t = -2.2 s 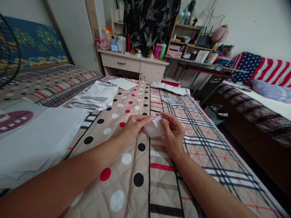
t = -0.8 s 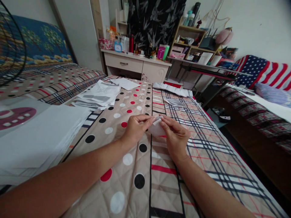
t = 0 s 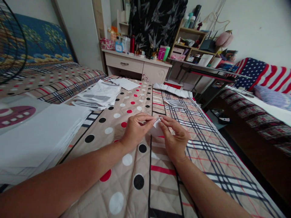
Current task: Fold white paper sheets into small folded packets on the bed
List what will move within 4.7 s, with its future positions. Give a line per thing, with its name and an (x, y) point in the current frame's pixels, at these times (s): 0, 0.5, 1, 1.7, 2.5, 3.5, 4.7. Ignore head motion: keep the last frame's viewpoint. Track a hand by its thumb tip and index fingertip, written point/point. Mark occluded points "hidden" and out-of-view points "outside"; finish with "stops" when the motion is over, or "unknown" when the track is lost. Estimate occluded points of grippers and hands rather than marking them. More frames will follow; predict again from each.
small folded white paper: (157, 128) (159, 122) (159, 122) (161, 123) (160, 122) (154, 140) (154, 142)
left hand: (157, 120)/(157, 121) (159, 123)/(161, 122) (157, 122)/(159, 123) (155, 122)/(160, 124) (158, 121)/(159, 123) (157, 124)/(157, 126) (154, 129)/(154, 130)
right hand: (161, 123)/(160, 121) (163, 122)/(162, 122) (161, 123)/(160, 124) (163, 126)/(162, 126) (163, 124)/(163, 125) (160, 125)/(155, 121) (154, 133)/(155, 131)

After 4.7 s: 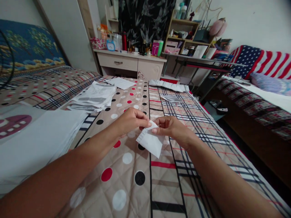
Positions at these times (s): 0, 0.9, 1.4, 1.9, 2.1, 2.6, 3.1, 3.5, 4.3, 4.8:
small folded white paper: (151, 139) (147, 140) (146, 141) stops
left hand: (151, 126)/(151, 127) (147, 129)/(146, 130) (146, 130)/(146, 130) (145, 132)/(146, 131) (143, 140)/(146, 131) (145, 135)/(145, 133) (144, 139)/(143, 137) (139, 138)/(141, 142) (141, 141)/(145, 141) (138, 140)/(144, 144)
right hand: (151, 129)/(152, 128) (148, 135)/(150, 134) (145, 135)/(150, 134) (145, 133)/(148, 134) (146, 134)/(148, 134) (148, 135)/(147, 135) (151, 138)/(150, 138) (154, 140)/(148, 146) (154, 141)/(149, 143) (156, 142)/(150, 149)

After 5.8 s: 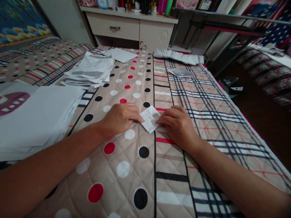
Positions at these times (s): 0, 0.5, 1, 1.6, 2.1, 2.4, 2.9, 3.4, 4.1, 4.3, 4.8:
left hand: (133, 117)/(143, 122) (138, 119)/(145, 124) (138, 119)/(144, 124) (139, 122)/(152, 126) (140, 121)/(152, 128) (141, 122)/(152, 128) (140, 122)/(152, 128) (141, 122)/(152, 128) (139, 122)/(151, 129) (139, 123)/(148, 130) (137, 122)/(149, 130)
right hand: (163, 119)/(157, 124) (167, 123)/(158, 129) (166, 121)/(158, 123) (166, 120)/(162, 120) (168, 122)/(163, 123) (162, 119)/(166, 122) (162, 120)/(164, 121) (165, 120)/(165, 121) (164, 121)/(164, 120) (153, 125)/(150, 124) (154, 127)/(151, 129)

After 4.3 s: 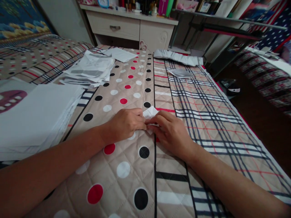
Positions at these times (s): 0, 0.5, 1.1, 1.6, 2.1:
left hand: (140, 123)/(148, 130) (137, 122)/(149, 130) (142, 111)/(139, 114) (146, 120)/(135, 124) (147, 114)/(137, 124)
right hand: (153, 125)/(150, 124) (154, 127)/(151, 129) (155, 129)/(155, 136) stops

